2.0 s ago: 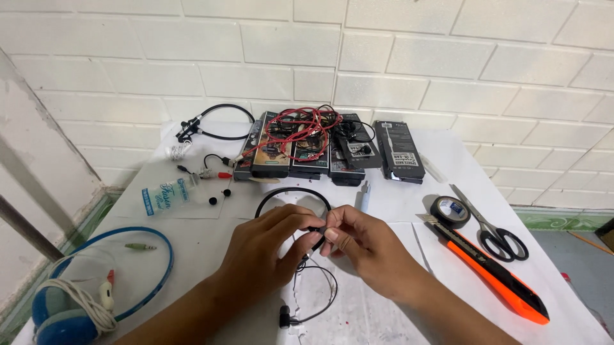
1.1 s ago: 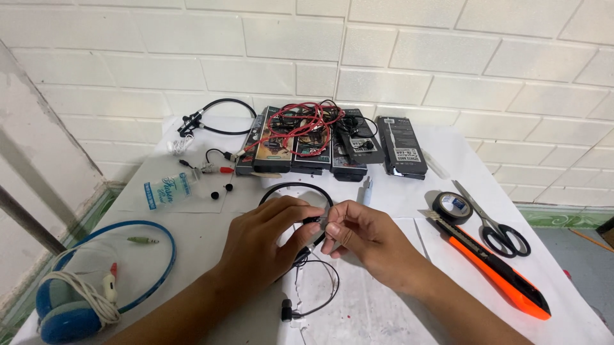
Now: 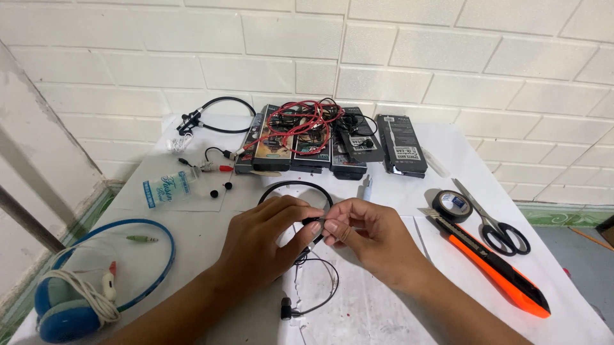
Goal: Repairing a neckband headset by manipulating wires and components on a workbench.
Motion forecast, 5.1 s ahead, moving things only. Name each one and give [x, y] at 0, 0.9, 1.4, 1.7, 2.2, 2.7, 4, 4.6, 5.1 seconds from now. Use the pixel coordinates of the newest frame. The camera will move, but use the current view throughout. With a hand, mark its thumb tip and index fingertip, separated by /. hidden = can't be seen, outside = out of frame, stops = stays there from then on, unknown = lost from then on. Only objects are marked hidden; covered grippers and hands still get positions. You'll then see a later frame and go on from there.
left hand: [313, 220]/[319, 217] [312, 226]/[310, 215] [312, 224]/[311, 224] [313, 226]/[314, 224] [309, 224]/[312, 221] [307, 223]/[312, 223] [310, 224]/[313, 230] [317, 232]/[319, 238] [308, 229]/[311, 231]
right hand: [327, 224]/[326, 227] [317, 235]/[319, 221] [318, 231]/[321, 219] [320, 228]/[321, 221] [326, 222]/[320, 218] [325, 220]/[321, 226] [331, 223]/[322, 228] [333, 219]/[328, 240] [320, 231]/[328, 236]

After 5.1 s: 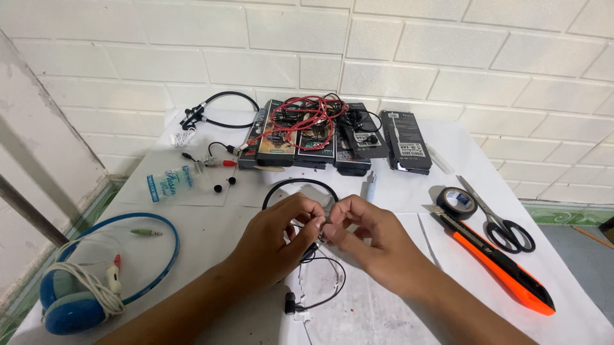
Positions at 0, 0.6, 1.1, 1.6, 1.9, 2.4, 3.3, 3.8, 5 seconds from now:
left hand: [314, 224]/[317, 226] [315, 223]/[315, 227] [317, 217]/[324, 214] [317, 214]/[325, 209] [312, 213]/[319, 218] [321, 223]/[328, 223] [319, 224]/[325, 224] [320, 224]/[323, 222] [320, 221]/[325, 228]
right hand: [326, 226]/[333, 231] [330, 224]/[327, 230] [335, 215]/[326, 226] [334, 213]/[323, 222] [328, 222]/[328, 203] [327, 230]/[334, 224] [332, 223]/[338, 225] [330, 227]/[336, 230] [330, 224]/[331, 225]

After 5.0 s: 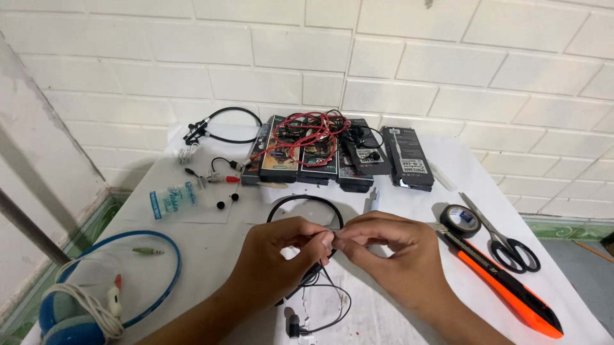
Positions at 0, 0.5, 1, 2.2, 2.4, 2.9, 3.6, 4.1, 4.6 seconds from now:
left hand: [326, 239]/[331, 247] [331, 247]/[336, 238] [329, 246]/[332, 246] [328, 240]/[331, 230] [332, 244]/[335, 237] [332, 244]/[335, 240] [334, 243]/[339, 236] [333, 246]/[334, 243] [329, 243]/[319, 224]
right hand: [336, 243]/[337, 244] [339, 237]/[337, 225] [341, 238]/[342, 230] [341, 232]/[331, 220] [341, 232]/[331, 222] [340, 237]/[334, 224] [342, 236]/[337, 223] [339, 239]/[333, 228] [338, 232]/[329, 221]

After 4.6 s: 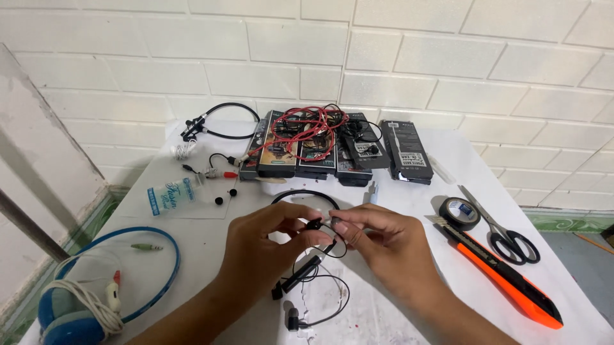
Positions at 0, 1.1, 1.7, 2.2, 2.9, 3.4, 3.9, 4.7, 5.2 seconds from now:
left hand: [326, 237]/[316, 218] [320, 229]/[326, 216] [321, 233]/[325, 218] [324, 237]/[326, 211] [325, 236]/[323, 225] [324, 236]/[318, 220] [326, 235]/[321, 216] [321, 235]/[322, 219] [326, 237]/[332, 221]
right hand: [336, 226]/[326, 215] [339, 234]/[331, 228] [342, 230]/[334, 226] [342, 230]/[336, 232] [339, 233]/[331, 233] stops

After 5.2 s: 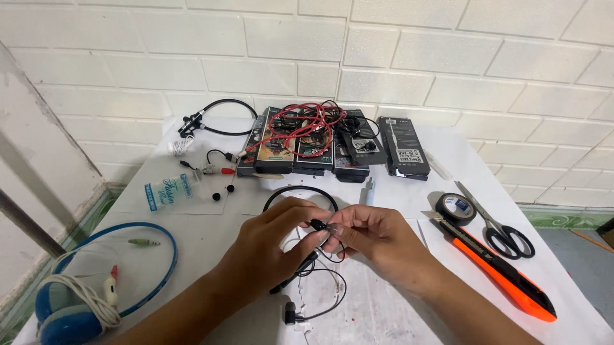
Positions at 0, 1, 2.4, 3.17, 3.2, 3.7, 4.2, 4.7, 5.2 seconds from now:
left hand: [322, 233]/[327, 217] [319, 246]/[324, 232] [322, 234]/[317, 227] [320, 234]/[323, 222] [319, 234]/[322, 221] [324, 239]/[324, 221] [316, 232]/[318, 216] stops
right hand: [333, 228]/[326, 230] [328, 240]/[317, 231] [329, 231]/[325, 229] [331, 230]/[325, 233] [331, 230]/[325, 234] [331, 226]/[335, 250] [339, 210]/[328, 256] [335, 225]/[325, 225] [333, 228]/[326, 225]

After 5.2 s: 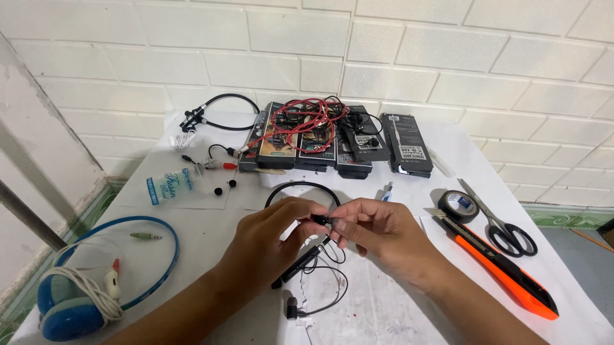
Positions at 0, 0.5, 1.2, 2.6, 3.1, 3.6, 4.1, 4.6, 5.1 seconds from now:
left hand: [320, 225]/[322, 212] [320, 226]/[320, 217] [328, 239]/[334, 219] [321, 224]/[320, 214] [323, 225]/[311, 207] [318, 222]/[318, 207] [325, 224]/[326, 212] [321, 220]/[328, 202] [318, 221]/[333, 206]
right hand: [336, 224]/[328, 221] [335, 228]/[329, 224] [337, 230]/[331, 238] [333, 224]/[328, 229] [333, 226]/[327, 229] [335, 224]/[325, 224] [338, 225]/[330, 231] [339, 220]/[329, 224] [338, 219]/[325, 219]

